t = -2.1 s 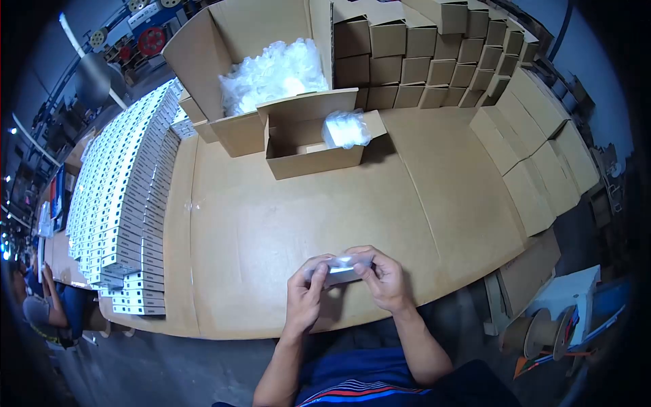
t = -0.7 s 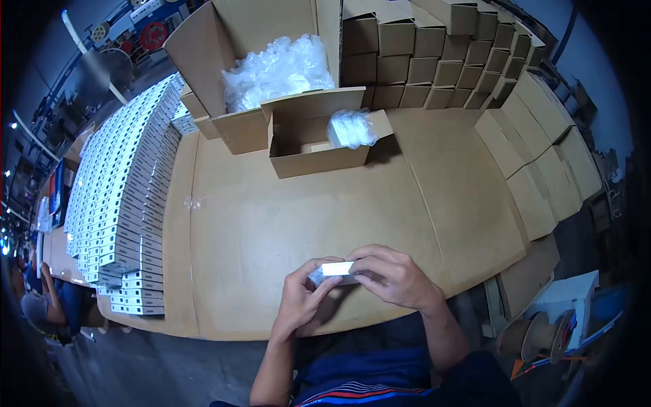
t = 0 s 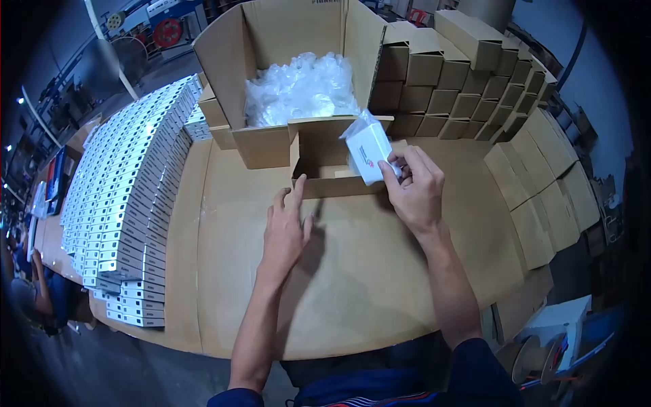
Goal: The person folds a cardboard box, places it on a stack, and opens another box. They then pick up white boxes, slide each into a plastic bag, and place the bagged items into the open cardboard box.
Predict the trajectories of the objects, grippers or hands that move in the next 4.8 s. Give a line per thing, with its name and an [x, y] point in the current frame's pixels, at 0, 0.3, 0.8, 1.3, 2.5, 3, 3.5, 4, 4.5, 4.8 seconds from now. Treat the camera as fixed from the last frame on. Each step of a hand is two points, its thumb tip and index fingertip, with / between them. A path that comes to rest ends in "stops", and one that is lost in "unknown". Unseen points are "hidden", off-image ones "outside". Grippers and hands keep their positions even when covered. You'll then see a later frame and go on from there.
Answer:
white box in clear plastic bag: [368, 151] [355, 145] [351, 156] stops
small white box with logo: hidden hidden hidden hidden [125, 300] [236, 249] [351, 85] [345, 75] [389, 195] [401, 252]
clear plastic bag: hidden hidden hidden hidden hidden hidden hidden [286, 79] [326, 236] [352, 304]
left hand: [310, 216]/[301, 178] [308, 214]/[298, 176] [310, 214]/[297, 178] [258, 271]/[227, 232] [140, 322]/[123, 311] [253, 290]/[231, 274] [295, 92]/[293, 78] [279, 69]/[278, 68] [317, 213]/[331, 199] [358, 287]/[355, 271]
right hand: [383, 165]/[393, 160] [362, 158]/[368, 152] [353, 164]/[358, 163] [343, 181]/[360, 147] [145, 272]/[111, 245] [239, 254]/[229, 246] [342, 109]/[334, 90] [315, 90]/[329, 71] [367, 232]/[370, 219] [370, 284]/[388, 255]

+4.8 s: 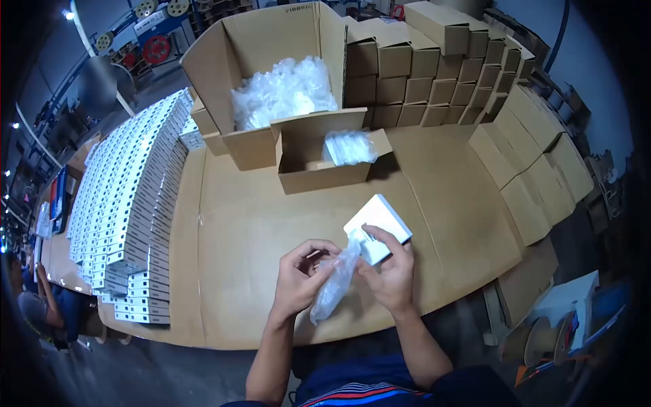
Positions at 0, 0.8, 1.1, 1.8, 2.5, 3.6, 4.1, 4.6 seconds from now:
small white box with logo: [377, 228] [376, 241] [375, 247] [382, 248] [374, 241] [383, 242] [343, 250] [344, 256]
clear plastic bag: [336, 280] [345, 284] [336, 278] [329, 269] [340, 258] [334, 271] [337, 280] [338, 287]
left hand: [340, 264]/[336, 249] [348, 260]/[350, 260] [330, 244]/[334, 246] [323, 247]/[322, 243] [285, 248]/[300, 234] [344, 289]/[336, 270] stops
right hand: [351, 260]/[365, 231] [366, 261]/[370, 256] [371, 266]/[373, 267] [377, 261]/[378, 261] [375, 256]/[369, 264] [386, 253]/[379, 248] [354, 253]/[356, 238] [353, 267]/[348, 251]

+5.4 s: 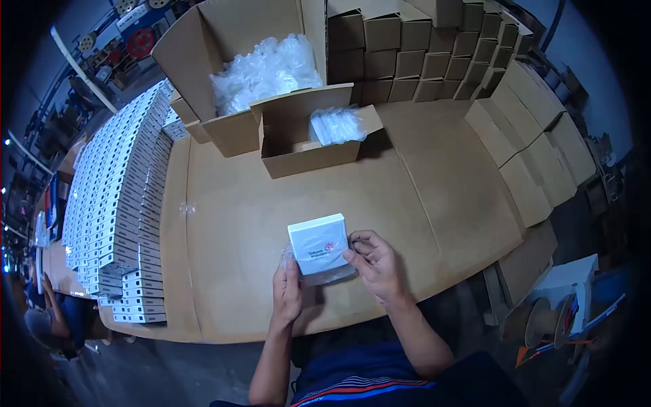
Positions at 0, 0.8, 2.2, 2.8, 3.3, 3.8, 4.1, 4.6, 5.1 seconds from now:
small white box with logo: [319, 247] [324, 264] [321, 258] [327, 263] [325, 258] [325, 135] [304, 117] [305, 135] [305, 135]
clear plastic bag: [319, 263] [323, 260] [320, 255] [326, 264] [323, 259] [322, 131] [303, 115] [306, 132] [307, 132]
left hand: [287, 259]/[301, 244] [288, 258]/[282, 231] [296, 253]/[306, 250] [296, 253]/[299, 242] [314, 262]/[314, 251] [297, 176]/[292, 152] [305, 171]/[302, 149] [305, 184]/[304, 159] [293, 203]/[281, 170]
right hand: [344, 252]/[346, 240] [378, 262]/[354, 223] [355, 259]/[351, 255] [342, 268]/[338, 255] [342, 264]/[339, 248] [342, 157]/[356, 151] [316, 130]/[325, 129] [310, 141]/[316, 135] [318, 145]/[321, 143]

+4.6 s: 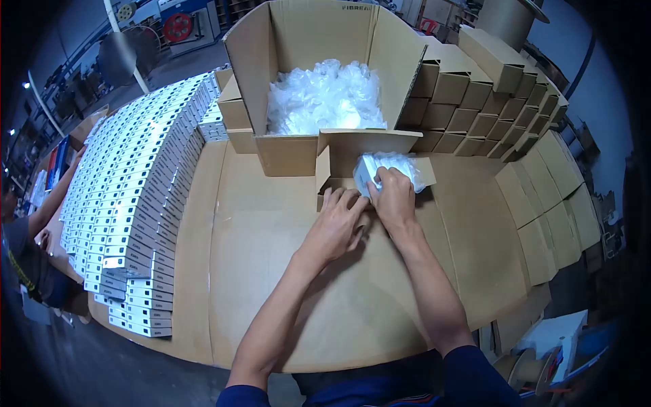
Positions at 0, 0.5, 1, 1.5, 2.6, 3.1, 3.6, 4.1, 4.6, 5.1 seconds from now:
small white box with logo: hidden hidden [103, 283] [113, 285] [276, 249] [359, 79] [352, 67] [381, 99] [420, 311] [411, 319]
clear plastic bag: hidden hidden hidden hidden hidden hidden [307, 78] [331, 124] [381, 295] [383, 334]
left hand: [359, 227]/[366, 204] [352, 248]/[349, 214] [137, 304]/[112, 289] [124, 292]/[112, 274] [272, 286]/[263, 271] [285, 97]/[284, 90] [301, 71]/[296, 71] [286, 98]/[299, 103] [354, 321]/[342, 322] [387, 347]/[367, 312]
right hand: [370, 183]/[377, 179] [378, 190]/[377, 187] [186, 281]/[155, 253] [156, 266]/[122, 250] [286, 257]/[269, 245] [354, 104]/[345, 93] [328, 82]/[340, 68] [374, 116]/[366, 132] [405, 320]/[394, 303] [392, 338]/[397, 334]

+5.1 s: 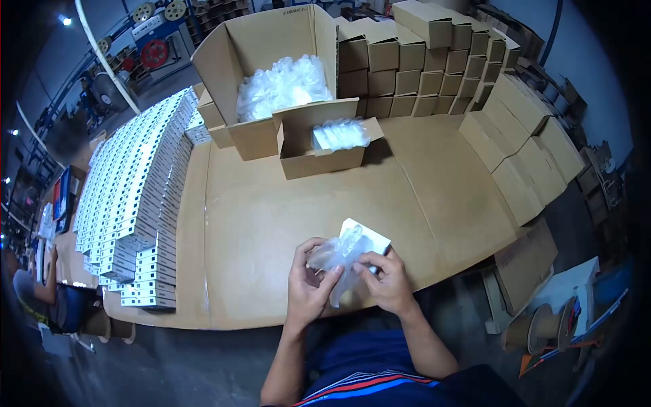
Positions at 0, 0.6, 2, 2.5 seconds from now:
small white box with logo: [364, 243] [388, 239] [390, 221] [389, 219]
clear plastic bag: [342, 260] [356, 259] [350, 233] [348, 228]
left hand: [343, 269]/[320, 237] [326, 235]/[313, 217] [297, 193]/[287, 181] [341, 233]/[326, 223]
right hand: [354, 268]/[359, 264] [375, 259]/[382, 260] [375, 242]/[380, 240] [373, 240]/[378, 242]

